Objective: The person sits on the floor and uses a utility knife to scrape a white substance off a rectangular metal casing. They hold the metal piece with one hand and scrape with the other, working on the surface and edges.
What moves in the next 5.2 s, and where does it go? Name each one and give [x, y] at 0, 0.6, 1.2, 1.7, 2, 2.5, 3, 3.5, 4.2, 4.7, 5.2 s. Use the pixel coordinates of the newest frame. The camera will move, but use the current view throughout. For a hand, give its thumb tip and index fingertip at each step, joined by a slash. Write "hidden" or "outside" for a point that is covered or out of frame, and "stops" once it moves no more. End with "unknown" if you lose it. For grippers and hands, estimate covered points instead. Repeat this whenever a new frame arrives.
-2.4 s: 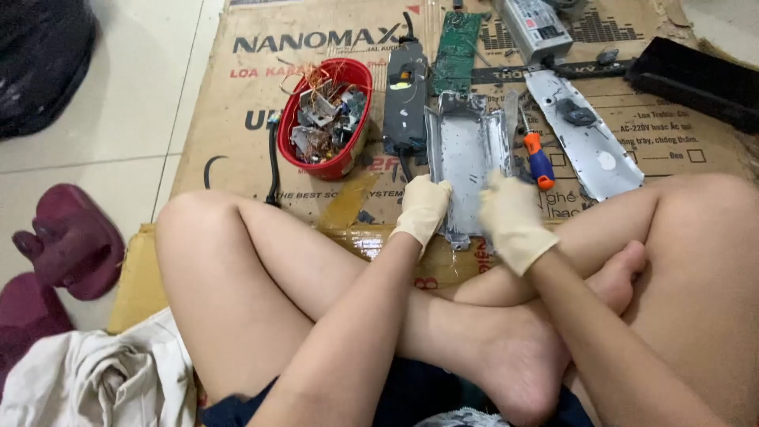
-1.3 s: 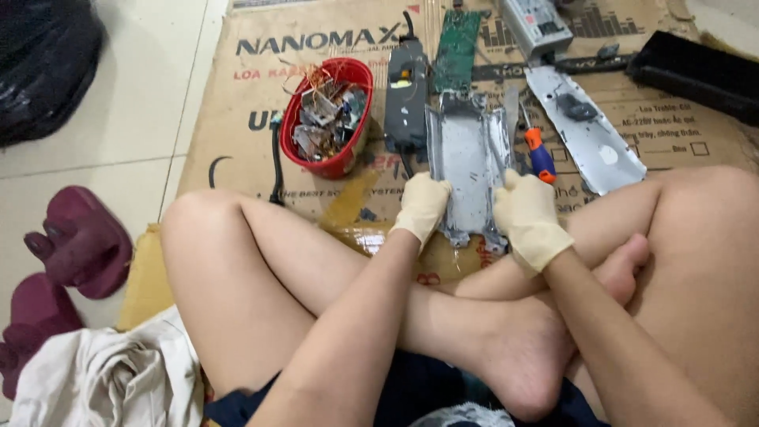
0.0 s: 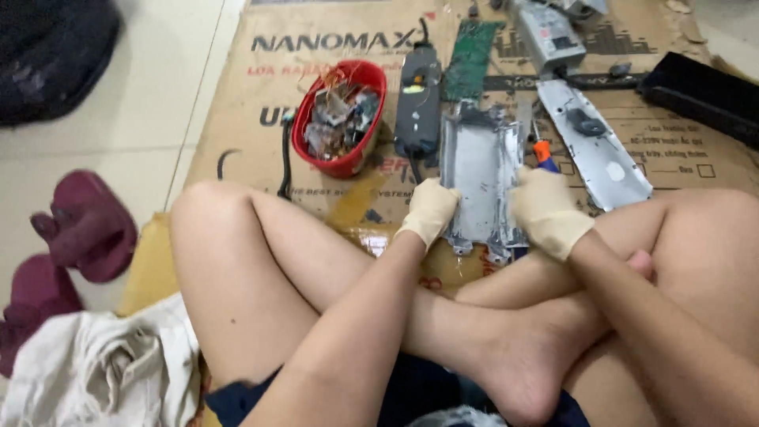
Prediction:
rectangular metal casing: [482, 178] [489, 189] [489, 185] [480, 175] [480, 179] [481, 175] [477, 178] [478, 176] [512, 37] [525, 84] [475, 77]
yellow-handled utility knife: hidden hidden hidden hidden [474, 156] [484, 173] [495, 191] [526, 184] [574, 173] [569, 182] [588, 159]
left hand: [454, 192]/[450, 194] [463, 197]/[455, 196] [458, 199]/[450, 197] [455, 194]/[449, 192] [456, 196]/[449, 193] [461, 193]/[449, 189] [445, 179]/[447, 191] [446, 177]/[441, 187] [493, 86]/[486, 82] [481, 126]/[488, 124] [453, 138]/[465, 135]
right hand: [517, 196]/[521, 200] [486, 187]/[493, 186] [533, 198]/[530, 201] [514, 201]/[512, 186] [479, 179]/[481, 170] [491, 190]/[498, 180] [489, 215]/[496, 203] [517, 164]/[515, 165] [570, 156]/[561, 159] [563, 154]/[561, 169] [565, 159]/[570, 156]

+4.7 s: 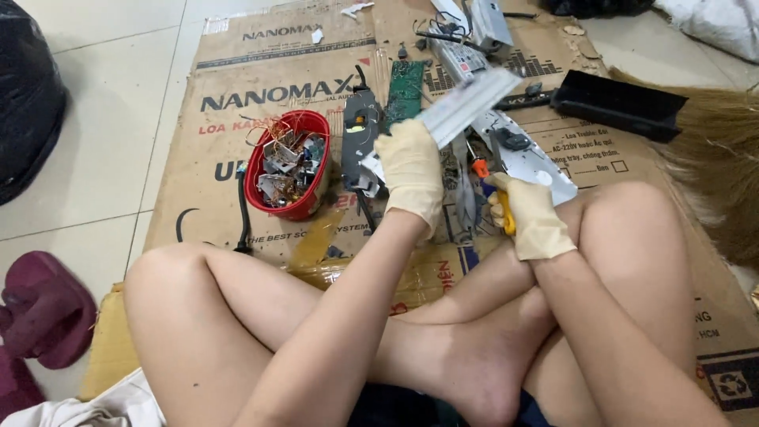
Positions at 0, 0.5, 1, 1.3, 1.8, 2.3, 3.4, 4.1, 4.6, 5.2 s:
rectangular metal casing: [451, 115] [406, 113] [407, 157] [402, 156] [411, 161] [418, 160] [411, 165] [414, 161] [412, 166] [425, 166]
yellow-handled utility knife: [503, 199] [517, 176] [470, 185] [443, 211] [430, 221] [439, 213] [459, 190] [459, 197] [485, 205] [475, 214]
left hand: [418, 156]/[425, 154] [394, 170]/[405, 166] [401, 207]/[392, 204] [392, 207]/[392, 210] [395, 212]/[386, 210] [398, 212]/[400, 216] [382, 212]/[387, 213] [392, 213]/[394, 212] [383, 213]/[392, 218] [429, 220]/[417, 231]
right hand: [493, 175]/[495, 188] [497, 178]/[502, 175] [463, 202]/[464, 204] [446, 228]/[448, 204] [433, 240]/[430, 219] [443, 232]/[440, 216] [467, 204]/[452, 184] [472, 211]/[457, 191] [505, 216]/[500, 211] [469, 223]/[469, 240]

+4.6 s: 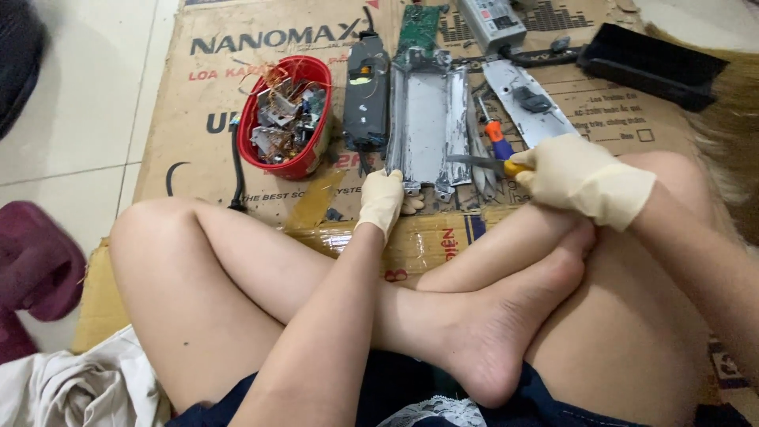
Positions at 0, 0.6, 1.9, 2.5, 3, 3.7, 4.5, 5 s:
rectangular metal casing: [428, 123] [443, 124] [442, 122] [444, 121] [438, 122] [422, 116] [393, 114] [393, 116]
yellow-handled utility knife: [505, 167] [494, 177] [500, 197] [502, 198] [486, 177] [541, 125] [471, 154] [442, 181]
left hand: [395, 173]/[404, 179] [443, 183]/[429, 194] [445, 185]/[430, 188] [447, 182]/[430, 188] [435, 183]/[428, 187] [409, 148]/[402, 171] [352, 138]/[345, 144] [346, 134]/[339, 140]
right hand: [526, 179]/[521, 174] [487, 186]/[485, 204] [512, 198]/[508, 217] [529, 219]/[530, 212] [498, 179]/[507, 163] [555, 128]/[546, 132] [453, 157]/[461, 158] [445, 192]/[439, 166]

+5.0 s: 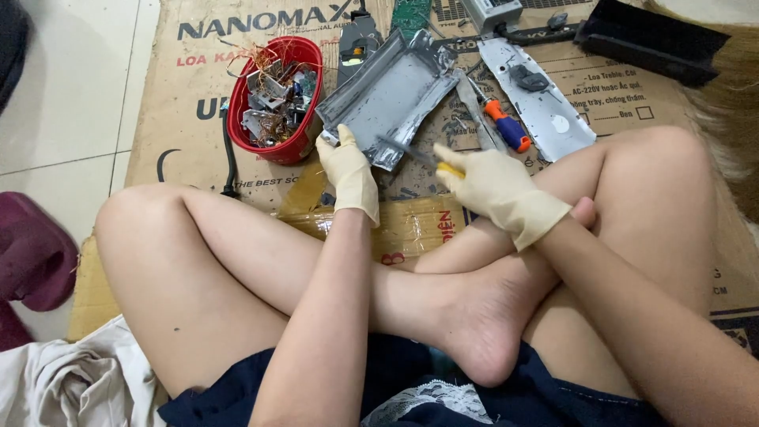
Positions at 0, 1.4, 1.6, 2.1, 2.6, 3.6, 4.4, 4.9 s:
yellow-handled utility knife: [439, 166] [443, 161] [446, 162] [463, 103] [455, 122] [449, 135] [472, 123] [456, 144]
left hand: [341, 120]/[334, 126] [394, 160]/[381, 176] [379, 151]/[384, 168] [381, 135]/[390, 153] [357, 110]/[379, 121] [390, 130]/[400, 138] [391, 132]/[399, 141] [392, 137]/[399, 146]
right hand: [443, 177]/[436, 150] [449, 173]/[446, 147] [448, 170]/[447, 148] [459, 116]/[480, 107] [456, 129]/[469, 140] [444, 142]/[459, 144] [469, 132]/[478, 141] [455, 154]/[474, 158]

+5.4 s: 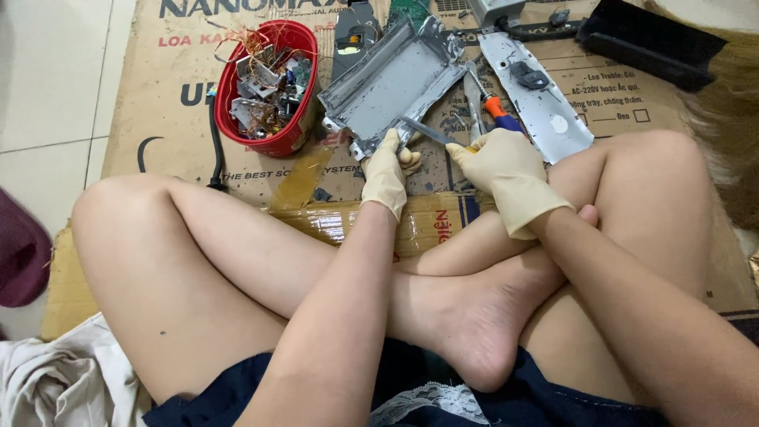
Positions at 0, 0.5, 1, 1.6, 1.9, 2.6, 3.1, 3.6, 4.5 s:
rectangular metal casing: [393, 87] [394, 95] [396, 90] [401, 91] [399, 94] [406, 100] [399, 95] [397, 93] [392, 94]
yellow-handled utility knife: [451, 142] [469, 110] [448, 139] [445, 137] [445, 145] [465, 121] [443, 144] [439, 144] [435, 145]
right hand: [452, 152]/[468, 158] [467, 122]/[486, 130] [443, 148]/[460, 159] [445, 149]/[458, 154] [442, 154]/[456, 159] [460, 132]/[475, 147] [441, 153]/[456, 162] stops

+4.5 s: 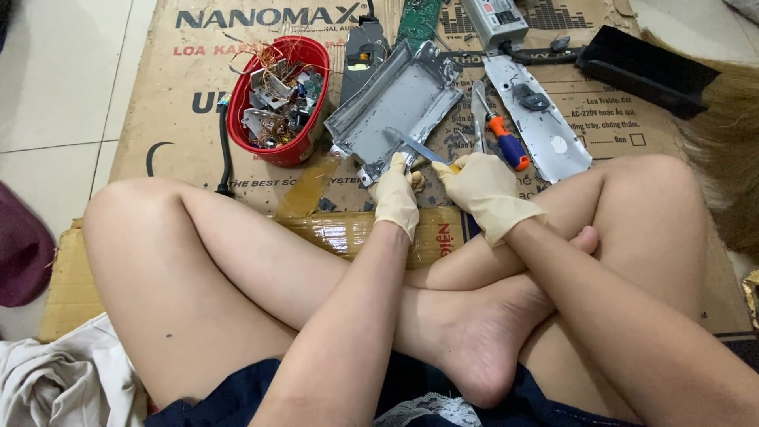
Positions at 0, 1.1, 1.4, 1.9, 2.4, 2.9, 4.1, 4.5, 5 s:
rectangular metal casing: [395, 108] [391, 120] [400, 121] [411, 116] [404, 114] [409, 111] [412, 115] stops
yellow-handled utility knife: [436, 159] [464, 135] [468, 140] [476, 137] [486, 161] [479, 161] [476, 162] stops
left hand: [395, 154]/[399, 169] [395, 157]/[405, 165] [413, 156]/[412, 171] [413, 157]/[409, 179] [410, 155]/[415, 165] [412, 157]/[431, 162] [409, 165]/[425, 186] [427, 147]/[427, 183] [425, 152]/[427, 190]
right hand: [438, 171]/[452, 174] [463, 144]/[463, 159] [463, 148]/[464, 154] [476, 151]/[486, 156] [488, 168]/[512, 179] [480, 170]/[504, 181] [479, 169]/[504, 187] [477, 175]/[504, 192] [478, 175]/[506, 193]

